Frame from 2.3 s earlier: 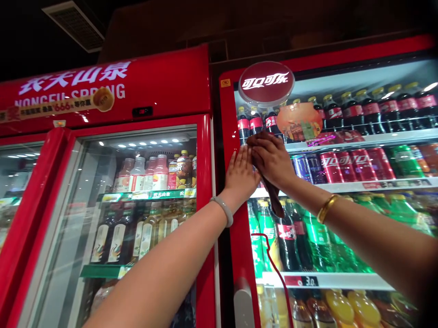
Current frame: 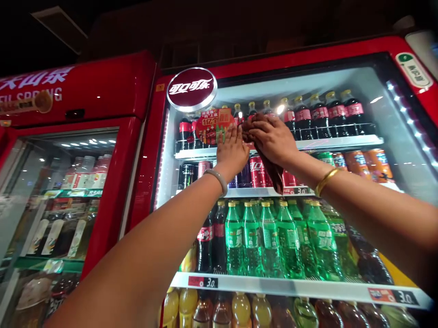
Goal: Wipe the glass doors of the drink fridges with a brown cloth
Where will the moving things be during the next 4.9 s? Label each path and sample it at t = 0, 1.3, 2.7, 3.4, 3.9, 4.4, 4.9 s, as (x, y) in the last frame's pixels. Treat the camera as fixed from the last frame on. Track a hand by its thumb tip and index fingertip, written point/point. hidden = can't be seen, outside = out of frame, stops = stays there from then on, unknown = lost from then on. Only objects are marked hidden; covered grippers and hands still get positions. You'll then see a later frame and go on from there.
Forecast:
brown cloth: (267, 150) (327, 154) (387, 137) (410, 143) (428, 100) (429, 97) (432, 106)
left hand: (244, 145)/(240, 128) (309, 135)/(305, 116) (362, 130)/(361, 110) (389, 130)/(378, 110) (418, 105)/(400, 88) (424, 104)/(407, 85) (429, 106)/(408, 87)
right hand: (253, 137)/(248, 134) (318, 131)/(308, 129) (376, 124)/(367, 116) (390, 126)/(379, 120) (413, 101)/(400, 96) (416, 95)/(404, 82) (415, 95)/(407, 84)

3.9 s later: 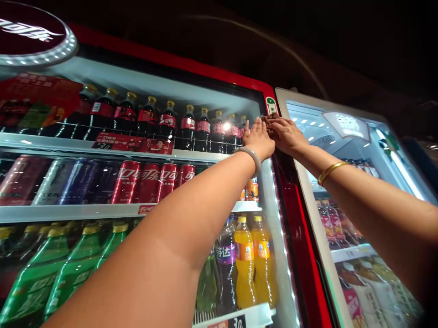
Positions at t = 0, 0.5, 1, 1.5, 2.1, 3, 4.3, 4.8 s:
brown cloth: (277, 138) (280, 137) (281, 144) (292, 161) (296, 192) (320, 272) (327, 314) outside
left hand: (268, 139)/(264, 124) (273, 140)/(268, 123) (275, 142)/(269, 126) (280, 165)/(277, 146) (287, 195)/(282, 171) (310, 279)/(299, 239) outside outside
right hand: (270, 137)/(265, 131) (273, 133)/(268, 121) (271, 133)/(270, 123) (282, 153)/(272, 142) (289, 180)/(279, 170) (307, 260)/(304, 238) outside/(321, 308) outside

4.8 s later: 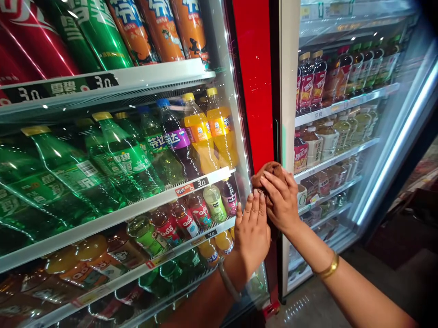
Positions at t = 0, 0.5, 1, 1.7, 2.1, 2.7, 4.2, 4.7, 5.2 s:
brown cloth: (270, 182) (275, 220) (277, 233) (280, 247) (279, 250) (274, 242) (245, 228) (242, 230) (239, 223)
left hand: (262, 223)/(262, 200) (264, 251)/(266, 230) (266, 261)/(268, 241) (265, 270)/(272, 252) (264, 271)/(271, 255) (256, 266)/(261, 247) (231, 246)/(230, 226) (227, 241)/(225, 220) (225, 235)/(222, 215)
right hand: (265, 196)/(263, 183) (271, 229)/(269, 218) (272, 243)/(275, 229) (273, 253)/(281, 240) (273, 256)/(281, 243) (266, 248)/(279, 236) (243, 235)/(240, 221) (239, 230)/(233, 222) (235, 233)/(229, 222)

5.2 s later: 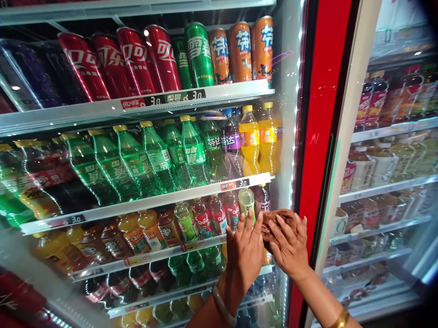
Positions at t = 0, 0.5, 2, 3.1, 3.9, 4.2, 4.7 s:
brown cloth: (276, 226) (270, 226) (229, 217) (186, 231) (170, 252) (134, 252) (112, 256)
left hand: (261, 234)/(261, 214) (250, 233)/(253, 214) (209, 240)/(200, 219) (165, 246)/(157, 226) (134, 259)/(121, 242) (121, 263)/(105, 246) (97, 270)/(76, 255)
right hand: (270, 236)/(268, 222) (264, 232)/(261, 222) (226, 226)/(221, 213) (187, 236)/(175, 225) (173, 251)/(162, 240) (139, 255)/(123, 247) (117, 263)/(99, 254)

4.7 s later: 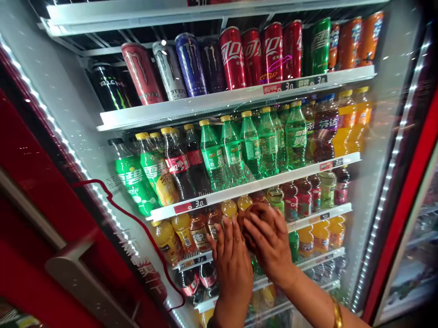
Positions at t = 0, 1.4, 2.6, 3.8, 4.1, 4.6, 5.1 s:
brown cloth: (256, 226) (237, 229) hidden (117, 264) (66, 198) (40, 170) (37, 177)
left hand: (236, 243)/(235, 224) (212, 252)/(211, 227) (122, 293)/(103, 277) (117, 290)/(66, 290) (103, 265)/(40, 258) (94, 258)/(31, 242) (84, 212)/(35, 180)
right hand: (257, 234)/(249, 223) (231, 237)/(226, 224) unknown

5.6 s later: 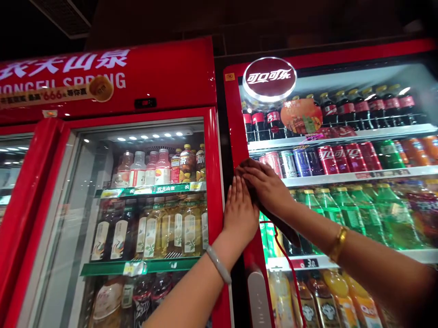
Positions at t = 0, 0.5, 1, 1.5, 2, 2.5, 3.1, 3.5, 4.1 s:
brown cloth: (260, 193) (266, 223) outside outside outside hidden hidden hidden hidden
red-framed Coca-Cola fridge glass door: (342, 210) (342, 210) (342, 210) (342, 210) (405, 256) hidden hidden hidden hidden
left hand: (251, 205)/(244, 183) (255, 239)/(250, 212) outside/(248, 284) outside/(248, 286) outside/(250, 289) unknown
right hand: (249, 187)/(241, 178) (255, 220)/(249, 207) (276, 315)/(270, 289) (265, 310)/(260, 298) (271, 315)/(262, 303) unknown

